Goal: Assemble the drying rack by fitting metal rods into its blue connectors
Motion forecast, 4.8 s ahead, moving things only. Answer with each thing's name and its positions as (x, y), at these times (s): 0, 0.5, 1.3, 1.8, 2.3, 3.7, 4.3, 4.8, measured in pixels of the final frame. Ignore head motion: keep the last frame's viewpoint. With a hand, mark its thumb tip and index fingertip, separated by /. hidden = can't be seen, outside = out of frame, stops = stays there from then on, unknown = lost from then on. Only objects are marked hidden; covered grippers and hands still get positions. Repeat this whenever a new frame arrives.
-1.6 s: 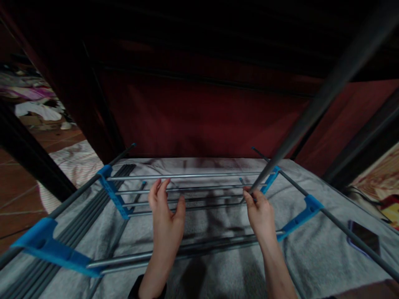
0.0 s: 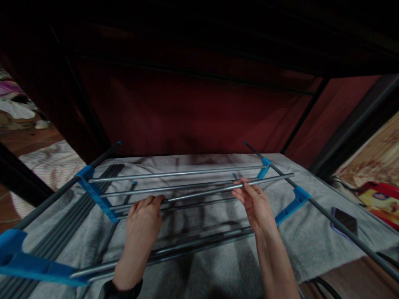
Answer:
gray metal rod: (209, 192) (193, 197) (189, 204) (193, 205) (203, 204) (191, 206) (193, 204) (190, 182)
left hand: (155, 208)/(164, 199) (143, 211)/(151, 205) (184, 208)/(187, 205) (183, 211)/(185, 207) (177, 211)/(180, 209) (173, 212)/(177, 208) (181, 212)/(190, 205) (172, 200)/(176, 194)
right hand: (243, 183)/(242, 181) (240, 184)/(240, 185) (232, 190)/(236, 193) (235, 190)/(238, 194) (248, 193)/(248, 194) (259, 189)/(264, 187) (253, 197)/(254, 191) (233, 190)/(230, 184)

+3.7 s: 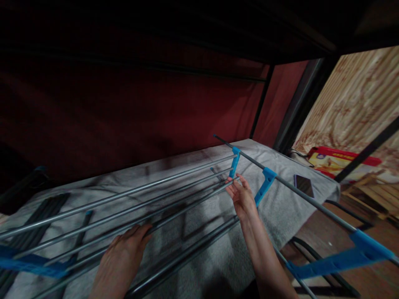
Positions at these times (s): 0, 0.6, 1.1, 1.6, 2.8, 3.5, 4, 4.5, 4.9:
gray metal rod: (165, 221) (169, 218) (148, 201) outside (163, 206) (167, 207) (176, 203) (175, 210) (152, 216)
left hand: (145, 235)/(151, 228) (152, 234)/(163, 222) (125, 233)/(130, 223) (65, 258)/(58, 255) (99, 225)/(107, 229) (118, 221)/(121, 222) (120, 225)/(121, 227) (71, 248)/(79, 246) (104, 227)/(109, 227)
right hand: (233, 180)/(238, 176) (230, 189)/(231, 183) (206, 191)/(203, 185) (178, 217)/(176, 206) (219, 186)/(229, 181) (183, 202)/(184, 198) (184, 198)/(185, 198) (181, 207)/(185, 207) (187, 202)/(188, 205)

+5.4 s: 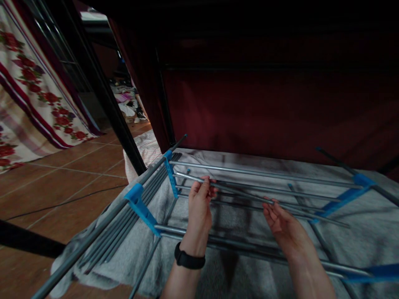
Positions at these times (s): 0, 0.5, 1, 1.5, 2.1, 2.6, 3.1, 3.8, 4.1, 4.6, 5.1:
gray metal rod: (240, 193) (229, 189) (212, 171) (257, 162) (301, 188) (268, 201) (242, 200) (234, 200) (233, 200) (238, 198) (243, 201)
left hand: (211, 180)/(208, 180) (231, 187)/(226, 184) (229, 183)/(225, 174) (258, 206)/(257, 189) (257, 210)/(264, 195) (240, 208)/(254, 201) (222, 200)/(232, 198) (233, 204)/(235, 197) (233, 204)/(235, 200) (226, 200)/(229, 196) (226, 202)/(229, 199)
right hand: (272, 204)/(274, 202) (266, 201)/(267, 203) (263, 202)/(258, 198) (249, 213)/(241, 199) (266, 203)/(259, 199) (265, 201)/(262, 199) (264, 204)/(264, 201) (263, 202)/(263, 200) (264, 201)/(266, 200) (278, 201)/(282, 202) (285, 203)/(285, 202)

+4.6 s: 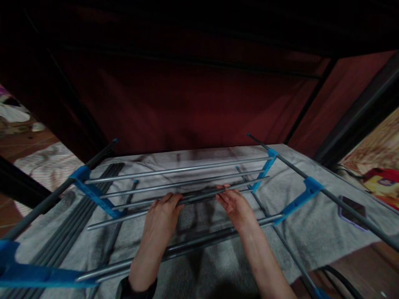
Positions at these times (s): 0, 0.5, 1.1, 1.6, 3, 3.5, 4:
gray metal rod: (190, 199) (197, 199) (193, 199) (195, 198) (201, 205) (205, 205) (206, 206)
left hand: (179, 205)/(183, 200) (180, 207)/(183, 203) (178, 207)/(181, 201) (157, 205)/(160, 202) (159, 210)/(166, 205) (159, 210)/(167, 206) (177, 211)/(183, 209)
right hand: (225, 189)/(228, 188) (231, 188)/(231, 187) (230, 187)/(231, 188) (249, 189)/(248, 186) unknown

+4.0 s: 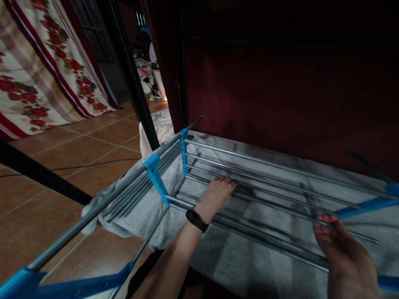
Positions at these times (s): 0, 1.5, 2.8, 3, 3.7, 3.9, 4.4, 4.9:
gray metal rod: (256, 200) (240, 192) (249, 187) (246, 187) (254, 191) (256, 189) (255, 190) (259, 188)
left hand: (230, 189)/(234, 190) (246, 197)/(247, 192) (233, 185)/(230, 181) (228, 183)/(226, 180) (215, 177)/(216, 174) (203, 166)/(202, 164) (199, 168)/(200, 164) (206, 168)/(205, 165)
right hand: (331, 229)/(338, 220) (315, 212)/(322, 209) (336, 211)/(341, 211) (338, 210)/(344, 216) (356, 224)/(361, 225) (356, 227)/(358, 223) (338, 225)/(341, 221) (321, 214)/(325, 211)

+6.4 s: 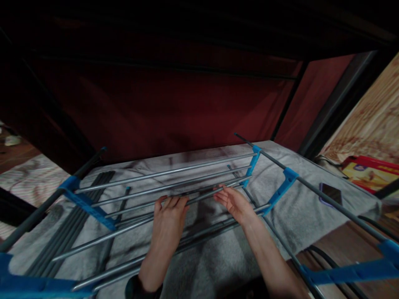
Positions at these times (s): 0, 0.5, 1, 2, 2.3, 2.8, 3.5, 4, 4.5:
gray metal rod: (175, 208) (166, 206) (176, 197) (235, 171) (225, 178) (198, 190) (191, 195) stops
left hand: (187, 206)/(189, 202) (182, 205)/(188, 199) (183, 203)/(190, 192) (199, 208)/(203, 194) (188, 208)/(196, 195) (161, 205)/(168, 197) (169, 206)/(170, 204) stops
right hand: (222, 186)/(221, 188) (208, 198)/(204, 195) (208, 198)/(200, 194) (220, 181)/(224, 176) (209, 186)/(211, 182) (222, 180)/(225, 179) (222, 182)/(227, 186) (230, 178)/(231, 181) (225, 182)/(229, 183)

